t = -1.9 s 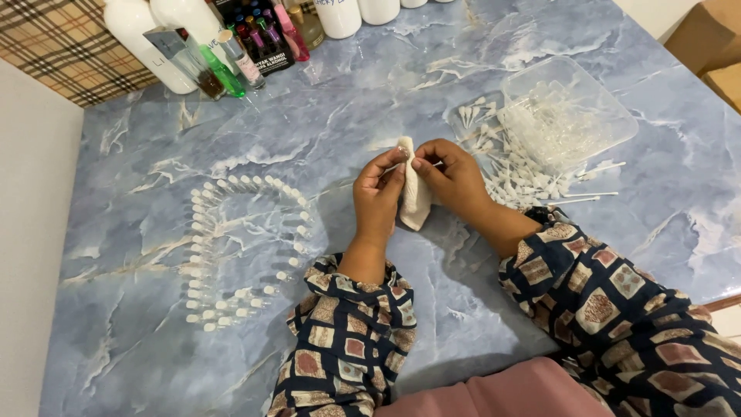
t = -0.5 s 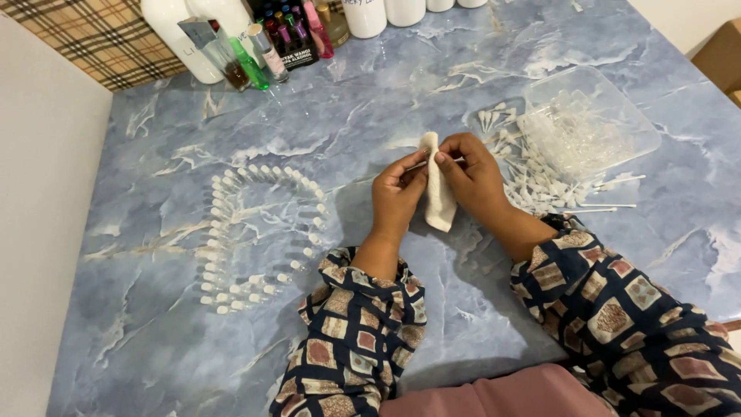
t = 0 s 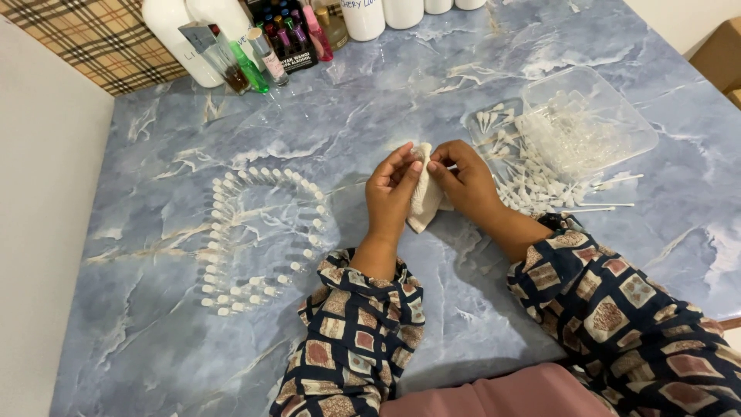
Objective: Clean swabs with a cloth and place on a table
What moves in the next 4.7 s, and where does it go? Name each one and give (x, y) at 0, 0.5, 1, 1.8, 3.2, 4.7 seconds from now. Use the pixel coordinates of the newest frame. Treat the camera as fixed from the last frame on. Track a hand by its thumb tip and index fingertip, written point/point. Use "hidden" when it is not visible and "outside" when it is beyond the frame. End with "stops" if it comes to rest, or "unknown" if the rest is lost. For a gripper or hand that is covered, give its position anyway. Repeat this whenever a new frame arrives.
white cloth: (425, 195) (428, 196) (433, 193) stops

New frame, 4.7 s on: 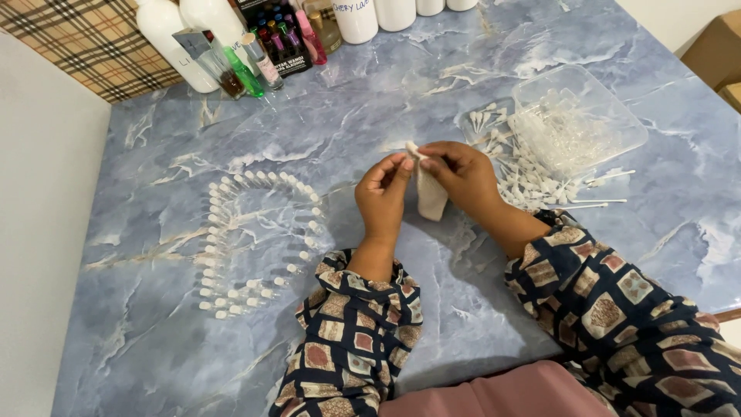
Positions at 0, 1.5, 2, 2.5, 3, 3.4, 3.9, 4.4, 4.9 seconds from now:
white cloth: (430, 191) (432, 209) (441, 242) (437, 236) stops
left hand: (409, 160)/(402, 153) (408, 162)/(411, 149) (401, 162)/(404, 145) (417, 170)/(406, 145) (420, 172)/(409, 147) (417, 171)/(406, 148) stops
right hand: (423, 163)/(423, 151) (417, 175)/(421, 168) (415, 225)/(411, 218) (495, 155)/(490, 145) (443, 170)/(437, 159) (453, 166)/(457, 168) (448, 162)/(445, 164) (439, 166)/(439, 171) (433, 172)/(433, 174)

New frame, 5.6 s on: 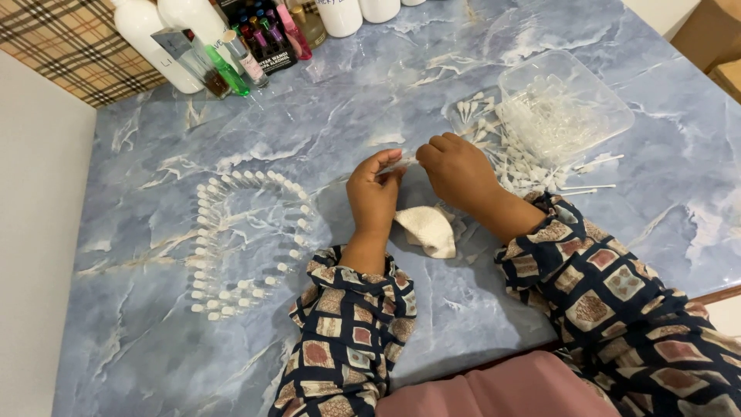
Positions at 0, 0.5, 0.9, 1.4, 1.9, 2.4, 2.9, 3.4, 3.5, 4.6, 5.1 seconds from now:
thin white cleaning swab: (410, 162) (410, 164) (410, 163) (410, 161) (423, 167) (422, 179) (421, 190) (420, 202) stops
left hand: (403, 167)/(398, 152) (404, 166)/(400, 151) (403, 168)/(402, 153) (405, 168)/(401, 152) (396, 165)/(387, 148) (400, 163)/(393, 145) (404, 172)/(400, 150) (393, 175)/(378, 134) (386, 164)/(372, 125) (471, 134)/(471, 110) (419, 134)/(412, 121)
right hand: (426, 157)/(428, 163) (424, 160)/(426, 164) (423, 162)/(425, 165) (424, 158)/(426, 162) (438, 166)/(439, 163) (414, 178)/(404, 155) (416, 185)/(409, 164) (425, 173)/(418, 164) (437, 155)/(430, 148) (480, 128)/(475, 127) (428, 139)/(433, 124)

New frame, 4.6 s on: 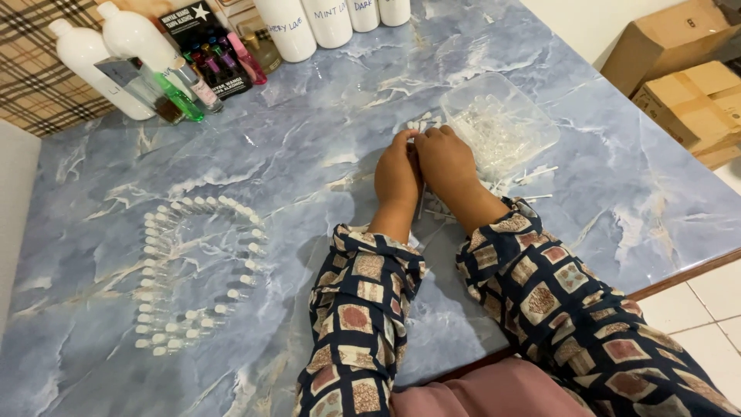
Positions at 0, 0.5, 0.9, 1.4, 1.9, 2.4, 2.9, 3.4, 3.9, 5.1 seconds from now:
white cloth: (382, 248) (382, 248) (382, 248) (382, 248) (382, 248) (382, 248) (382, 248) (382, 248) (382, 248) (360, 214)
thin white cleaning swab: (373, 221) (373, 221) (373, 221) (373, 221) (373, 221) (366, 222) (359, 209) (347, 192) (347, 196) hidden
white applicator swab with cap: hidden (361, 156) (346, 193) (329, 191) (325, 191) (329, 191) (328, 191) (329, 193) (329, 194) (333, 183)
left hand: (415, 154)/(414, 132) (362, 157)/(355, 144) (338, 191)/(339, 183) (318, 193)/(319, 187) (328, 194)/(325, 184) (330, 195)/(328, 185) (324, 192)/(325, 185) (334, 193)/(333, 187) stops
right hand: (426, 148)/(422, 148) (372, 162)/(375, 147) (350, 194)/(350, 180) (364, 214)/(360, 208) (373, 222)/(372, 217) (377, 217)/(381, 214) (372, 210)/(370, 202) (358, 191)/(360, 191) (358, 193)/(360, 195) (364, 186)/(361, 190)

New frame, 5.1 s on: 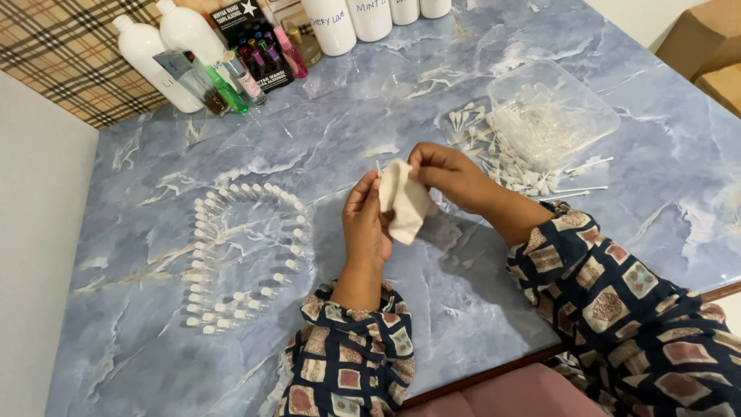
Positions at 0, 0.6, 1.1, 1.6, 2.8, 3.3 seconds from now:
white cloth: (404, 200) (409, 205) (411, 202) (418, 195) (425, 240) (426, 251)
left hand: (377, 182)/(374, 174) (390, 184)/(382, 175) (393, 188)/(383, 175) (403, 190)/(387, 178) (382, 186)/(371, 169) (385, 187)/(379, 170)
right hand: (412, 171)/(409, 175) (392, 185)/(392, 176) (398, 179)/(398, 173) (404, 170)/(405, 167) (389, 216)/(397, 211) (394, 238)/(392, 230)

